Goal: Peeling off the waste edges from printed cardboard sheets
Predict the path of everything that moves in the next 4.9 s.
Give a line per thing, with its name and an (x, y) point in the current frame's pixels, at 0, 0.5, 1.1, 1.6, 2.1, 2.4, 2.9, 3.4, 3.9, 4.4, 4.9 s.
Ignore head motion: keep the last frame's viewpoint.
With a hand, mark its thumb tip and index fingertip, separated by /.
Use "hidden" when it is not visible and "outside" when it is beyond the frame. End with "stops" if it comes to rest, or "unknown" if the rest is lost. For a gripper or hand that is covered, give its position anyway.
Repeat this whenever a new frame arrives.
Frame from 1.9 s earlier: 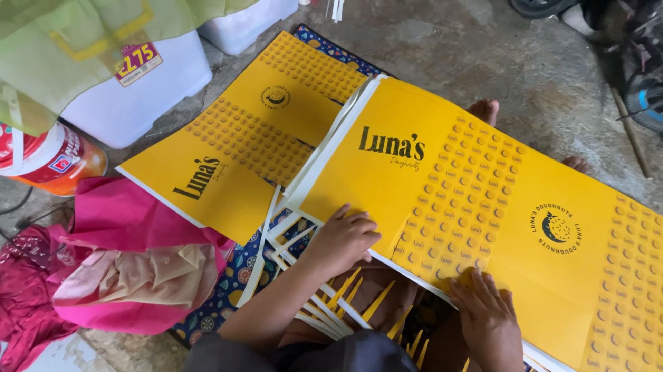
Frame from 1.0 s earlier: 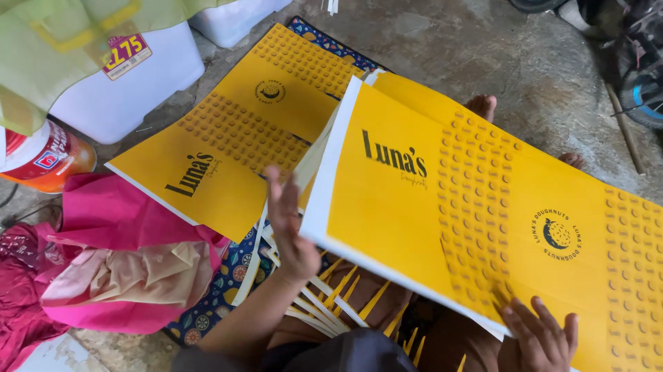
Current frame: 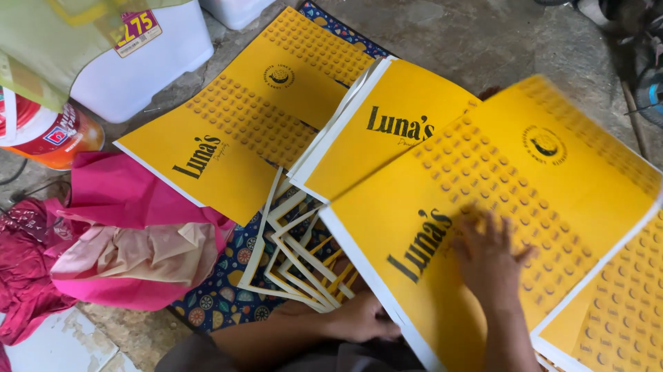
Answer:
yellow printed cardboard sheet: (508, 196) (498, 193) (494, 189) (489, 184) (492, 183) (495, 184) (502, 193) (514, 196) (567, 210) (576, 230) (572, 228)
white cardboard waste strip: hidden (371, 286) (378, 301) (379, 300) (381, 302) (385, 307) (383, 305) (388, 285) (402, 277) (386, 304) (398, 325)
left hand: (400, 331)/(409, 315) (326, 227)/(333, 240) (322, 239)/(325, 264) (322, 247)/(326, 269) (327, 247)/(330, 270) (337, 256)/(329, 279) (329, 284)/(337, 293) (388, 282)/(391, 283) (367, 263)/(373, 269) (389, 276)/(372, 292) (400, 303)/(382, 311)
right hand: (457, 245)/(457, 222) (425, 237)/(440, 211) (430, 227)/(438, 207) (428, 229)/(439, 205) (409, 233)/(420, 206) (415, 226)/(429, 202) (425, 215)/(439, 193) (446, 227)/(457, 202) (488, 241)/(506, 223) (482, 253)/(505, 236) (493, 248)/(510, 228)

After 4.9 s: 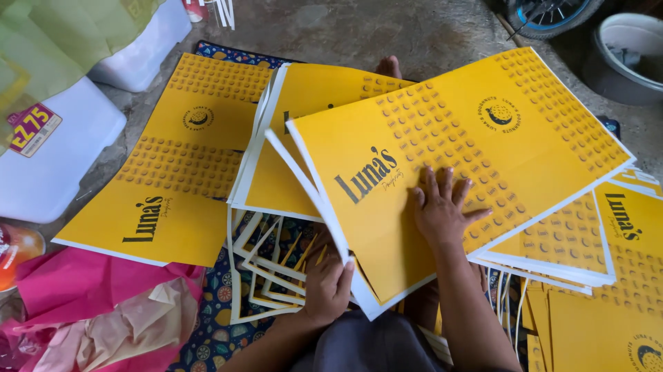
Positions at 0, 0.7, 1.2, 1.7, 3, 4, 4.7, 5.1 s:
yellow printed cardboard sheet: (461, 145) (492, 159) (492, 162) (500, 165) (511, 178) (505, 196) (448, 196) (430, 192)
white cardboard waste strip: (357, 284) (326, 247) (329, 242) (334, 257) (435, 275) (456, 303) (438, 299) (433, 298)
left hand: (351, 264)/(342, 279) (307, 224)/(309, 223) (342, 244)/(335, 253) (324, 261)/(322, 273) (448, 199)/(449, 181) (436, 208)/(438, 188) (384, 205)/(387, 188) (424, 220)/(429, 192)
right hand: (419, 188)/(428, 166) (415, 221)/(427, 199) (399, 217)/(412, 190) (420, 251)/(405, 252) (445, 272)/(443, 283) (492, 307)/(481, 316) (517, 317)/(505, 328) (506, 315)/(493, 325)

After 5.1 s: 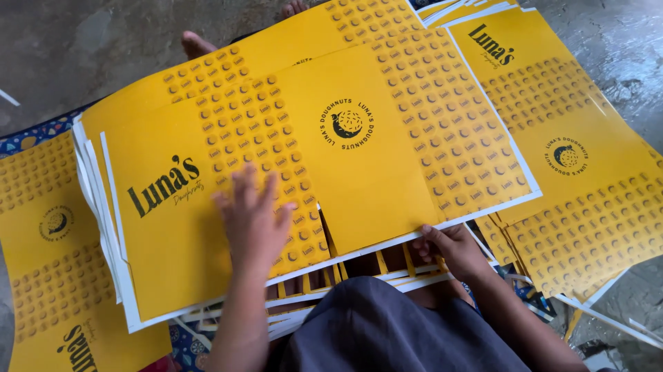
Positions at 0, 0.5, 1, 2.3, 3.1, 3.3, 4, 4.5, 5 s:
yellow printed cardboard sheet: (295, 160) (265, 178) (252, 180) (263, 191) (269, 194) (270, 193) (267, 194) (265, 192) (265, 184)
white cardboard waste strip: (357, 253) (365, 260) (379, 264) (464, 261) (472, 261) (476, 264) (479, 249) (478, 235) (463, 193)
left hand: (290, 203)/(275, 175) (351, 201)/(332, 167) (333, 207)/(315, 173) (334, 228)/(323, 192) (341, 231)/(329, 196) (342, 231)/(329, 197) (339, 232)/(330, 196) stops
right hand: (421, 226)/(417, 240) (410, 242)/(410, 260) (417, 258)/(415, 269) (465, 229)/(463, 235) (469, 211)/(464, 212) (465, 212)/(463, 216) (462, 171)/(458, 177) (471, 149)/(466, 155) (464, 114)/(469, 123)

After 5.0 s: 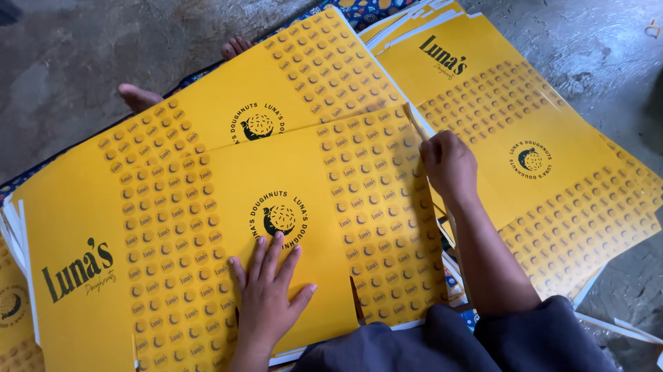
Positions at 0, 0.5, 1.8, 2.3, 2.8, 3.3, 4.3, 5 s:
yellow printed cardboard sheet: (228, 253) (223, 250) (425, 155) (532, 145) (532, 134) (521, 138) (378, 308) (378, 308)
yellow printed cardboard sheet: (212, 124) (212, 124) (212, 124) (212, 124) (212, 124) (212, 124) (212, 124) (215, 182)
white cardboard waste strip: (440, 222) (442, 204) (446, 301) (446, 301) (446, 301) (446, 301) hidden hidden
left hand: (312, 286)/(299, 248) (312, 286)/(297, 247) (370, 261)/(362, 220) (396, 255)/(393, 214) (390, 255)/(388, 218) (347, 258)/(337, 223) (191, 346)/(159, 319) (168, 344)/(170, 330)
right hand: (428, 145)/(435, 152) (420, 120)/(422, 126) (571, 249)/(568, 255) (567, 272)/(564, 272) (568, 277)/(624, 284) (502, 244)/(529, 230) (254, 297)/(221, 278) (247, 293)/(242, 283)

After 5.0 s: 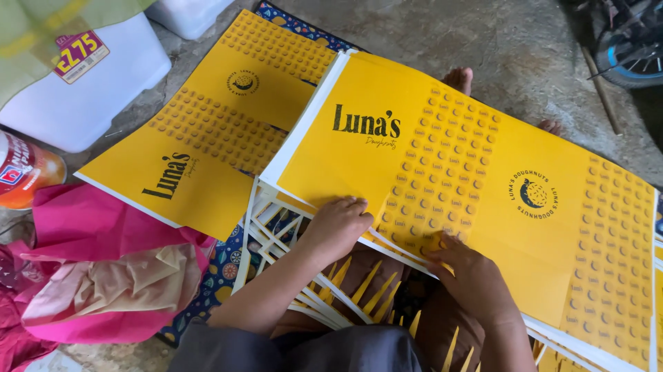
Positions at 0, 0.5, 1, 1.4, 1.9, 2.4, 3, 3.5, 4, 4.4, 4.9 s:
yellow printed cardboard sheet: (487, 186) (491, 188) (536, 252) (509, 204) (509, 211) (511, 209) (527, 216) (540, 225) (552, 237) (550, 242) (561, 254)
white cardboard waste strip: hidden hidden hidden (372, 308) (383, 307) (384, 313) (374, 290) (378, 295) (359, 291) (350, 292) (344, 217)
left hand: (357, 228)/(367, 222) (308, 232)/(263, 186) (357, 233)/(352, 204) (366, 284)/(362, 272) (331, 240)/(334, 251) (334, 246)/(335, 267) (336, 259)/(337, 251) (355, 271)/(354, 276) (358, 265)/(354, 279) (345, 255)/(345, 267) (333, 256)/(346, 249)
right hand: (430, 266)/(426, 254) (555, 291)/(542, 294) (530, 333)/(530, 308) (460, 261)/(457, 240) (388, 245)/(393, 212) (385, 242)/(393, 212) (393, 215)/(400, 192) (420, 224)/(423, 199) (447, 236)/(445, 219) (442, 232)/(445, 208) (460, 202)/(470, 181)

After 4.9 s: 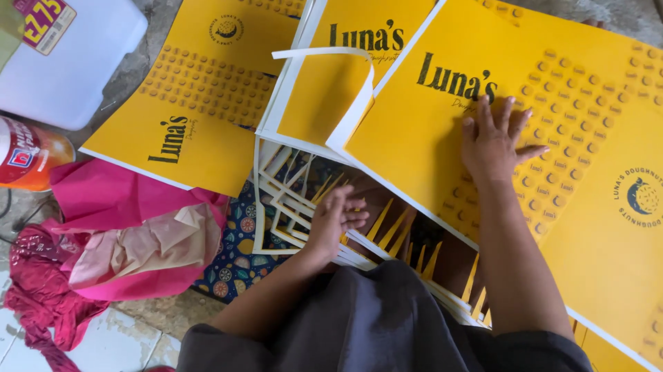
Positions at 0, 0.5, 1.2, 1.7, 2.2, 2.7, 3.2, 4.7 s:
yellow printed cardboard sheet: (590, 165) (594, 165) (565, 163) (549, 152) (542, 147) (547, 128) (574, 151) (519, 139)
white cardboard waste strip: (347, 155) (353, 177) (381, 193) (397, 199) (434, 216) (444, 241) (444, 223) (550, 361)
left hand: (340, 195)/(353, 188) (362, 179)/(368, 187) (415, 210)/(413, 220) (420, 216)/(414, 218) (465, 238)/(464, 246) (471, 262)/(468, 276) (564, 284)/(576, 271) (573, 250)/(587, 230)
right hand: (472, 119)/(484, 94) (463, 138)/(471, 116) (487, 169)/(495, 138) (497, 139)/(503, 116) (534, 167)/(536, 142) (536, 147)/(539, 122) (525, 303)/(503, 290) (566, 371)/outside

